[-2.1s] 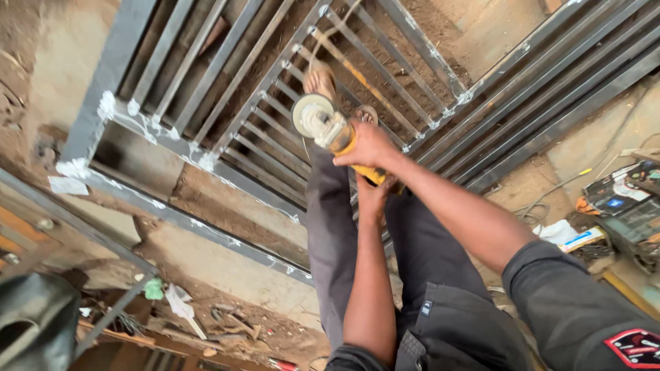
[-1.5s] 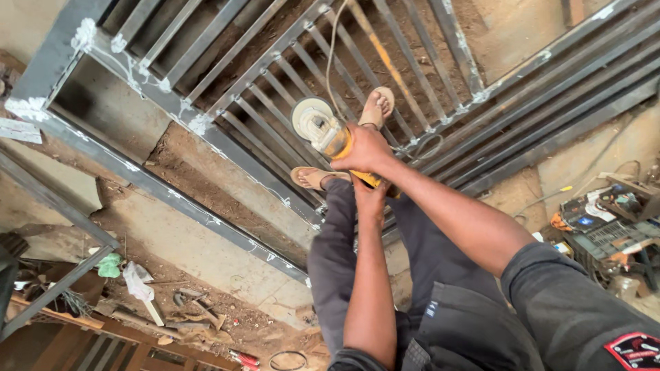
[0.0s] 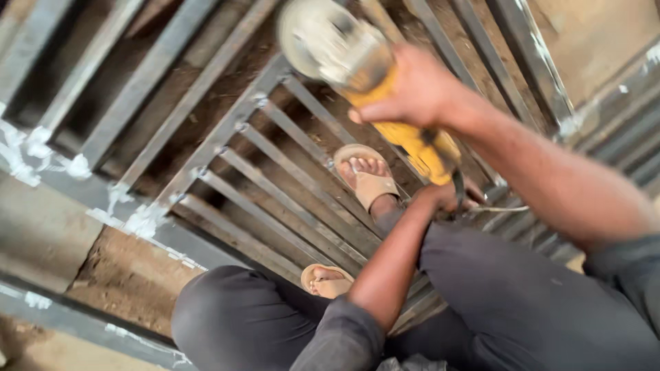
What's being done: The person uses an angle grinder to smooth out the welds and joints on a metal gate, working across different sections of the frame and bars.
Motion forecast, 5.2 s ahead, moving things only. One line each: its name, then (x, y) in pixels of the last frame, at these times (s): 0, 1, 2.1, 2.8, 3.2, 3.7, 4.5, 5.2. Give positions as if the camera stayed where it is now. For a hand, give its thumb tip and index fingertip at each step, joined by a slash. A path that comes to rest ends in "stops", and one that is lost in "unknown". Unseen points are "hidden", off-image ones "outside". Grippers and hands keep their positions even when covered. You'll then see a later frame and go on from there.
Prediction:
yellow angle grinder: (373, 80) (343, 103) (335, 103) (325, 100) (325, 98) (322, 108) (302, 118) (305, 121)
left hand: (448, 156)/(429, 126) (382, 144)/(327, 120) (391, 145)/(333, 135) (389, 144)/(320, 130) (386, 135)/(323, 124) (379, 143)/(322, 133) (366, 149)/(317, 148) (365, 146)/(316, 142)
right hand: (357, 117)/(356, 75) (321, 120)/(341, 91) (324, 129)/(329, 112) (314, 127)/(317, 107) (310, 121)/(311, 98) (308, 131)/(313, 98) (291, 145)/(296, 119) (294, 139)/(298, 121)

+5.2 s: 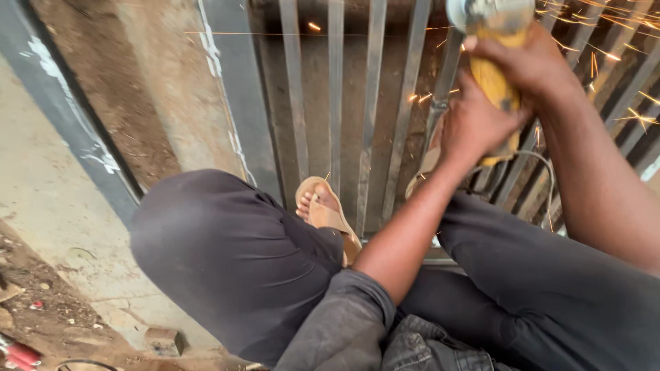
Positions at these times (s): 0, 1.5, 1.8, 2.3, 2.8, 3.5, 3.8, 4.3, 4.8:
yellow angle grinder: (499, 43) (516, 30) (516, 30) (519, 30) (511, 23) (509, 20) (510, 18) (461, 41) (456, 42)
left hand: (534, 110)/(467, 72) (535, 107)/(483, 49) (528, 103)/(481, 41) (539, 95)/(489, 40) (535, 84)/(492, 45) (535, 82)/(496, 47) (538, 80)/(496, 46) (493, 90)/(448, 51) (485, 91)/(425, 51)
right hand: (475, 50)/(484, 38) (486, 38)/(518, 8) (484, 38)/outside (490, 37)/outside (482, 29)/outside (484, 27)/outside (485, 28)/outside (433, 45)/(476, 4) (425, 51)/(460, 13)

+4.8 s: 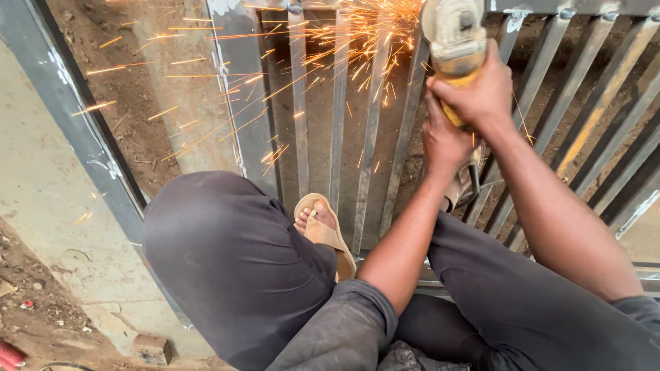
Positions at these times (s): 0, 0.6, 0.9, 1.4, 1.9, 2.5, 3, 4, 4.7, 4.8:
yellow angle grinder: (460, 76) (465, 86) (469, 85) (470, 82) (471, 82) (471, 85) (470, 85) (454, 73) stops
left hand: (485, 121)/(432, 82) (502, 134)/(437, 103) (502, 132)/(443, 99) (510, 138)/(442, 104) (507, 139)/(445, 107) (513, 136)/(449, 108) (513, 140)/(445, 108) (483, 120)/(424, 78) (483, 114)/(433, 74) (482, 114)/(434, 75)
right hand: (433, 82)/(465, 52) (438, 99)/(450, 73) (440, 98)/(449, 72) (444, 95)/(454, 76) (448, 97)/(457, 78) (449, 98)/(456, 81) (447, 96)/(454, 78) (418, 83)/(454, 49) (424, 80)/(465, 43) (422, 80)/(462, 40)

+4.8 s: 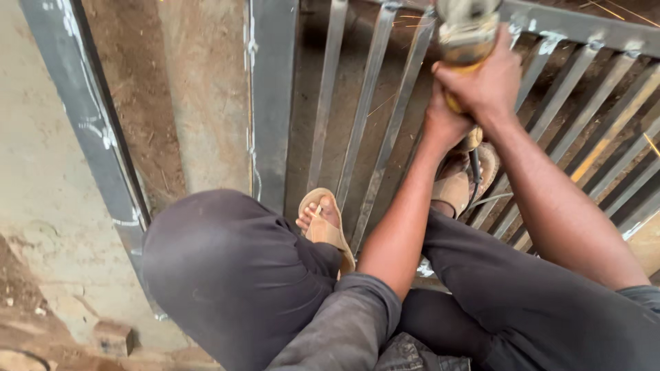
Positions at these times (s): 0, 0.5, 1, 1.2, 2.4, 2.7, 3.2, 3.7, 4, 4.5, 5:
yellow angle grinder: (465, 64) (455, 63) (468, 61) (465, 60) (463, 59) (464, 62) (426, 57) (430, 50) (428, 52) (419, 57) (430, 51)
left hand: (488, 107)/(445, 63) (485, 103)/(442, 69) (490, 101)/(450, 63) (488, 100)/(458, 68) (484, 96)/(467, 69) (487, 100)/(467, 71) (461, 85)/(396, 62) (462, 85)/(408, 57) (462, 84)/(413, 57) (457, 83)/(413, 61) (466, 79)/(412, 53)
right hand: (438, 66)/(482, 30) (430, 69)/(473, 26) (444, 62)/(490, 24) (441, 66)/(488, 27) (438, 63)/(483, 20) (440, 63)/(486, 26) (402, 64)/(440, 24) (404, 58)/(447, 20) (404, 59)/(443, 18) (396, 65)/(438, 17) (401, 61)/(442, 16)

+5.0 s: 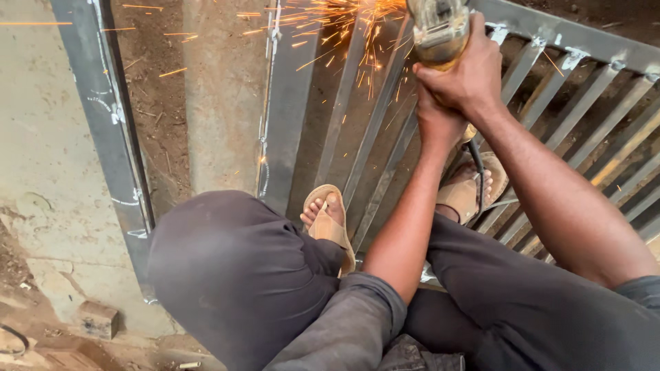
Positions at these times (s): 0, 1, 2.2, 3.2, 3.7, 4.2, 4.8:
yellow angle grinder: (443, 62) (439, 64) (442, 53) (431, 35) (433, 36) (439, 14) (433, 17)
left hand: (476, 91)/(425, 63) (479, 82)/(434, 59) (472, 81)/(447, 61) (483, 61)/(409, 44) (476, 73)/(420, 45) (475, 59)/(415, 23) (466, 54)/(421, 33)
right hand: (416, 68)/(458, 30) (421, 66)/(459, 17) (419, 62)/(463, 12) (405, 50)/(446, 8) (406, 44)/(450, 11) (409, 25)/outside (405, 25)/outside

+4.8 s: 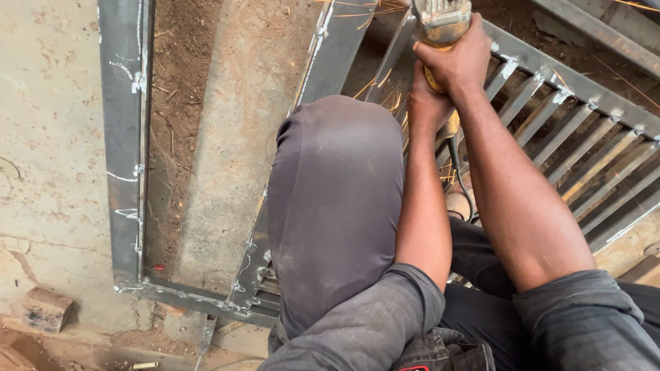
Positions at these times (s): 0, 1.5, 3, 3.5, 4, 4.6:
yellow angle grinder: (441, 45) (445, 45) (436, 57) (439, 49) (479, 68) (540, 116)
left hand: (462, 83)/(426, 58) (470, 75)/(437, 48) (451, 72)/(438, 57) (458, 82)/(434, 57) (497, 106)/(481, 77) (537, 157)/(521, 114)
right hand: (418, 45)/(456, 26) (423, 44)/(461, 18) (422, 54)/(459, 21) (422, 46)/(464, 17) (463, 68)/(513, 44) (525, 103)/(560, 109)

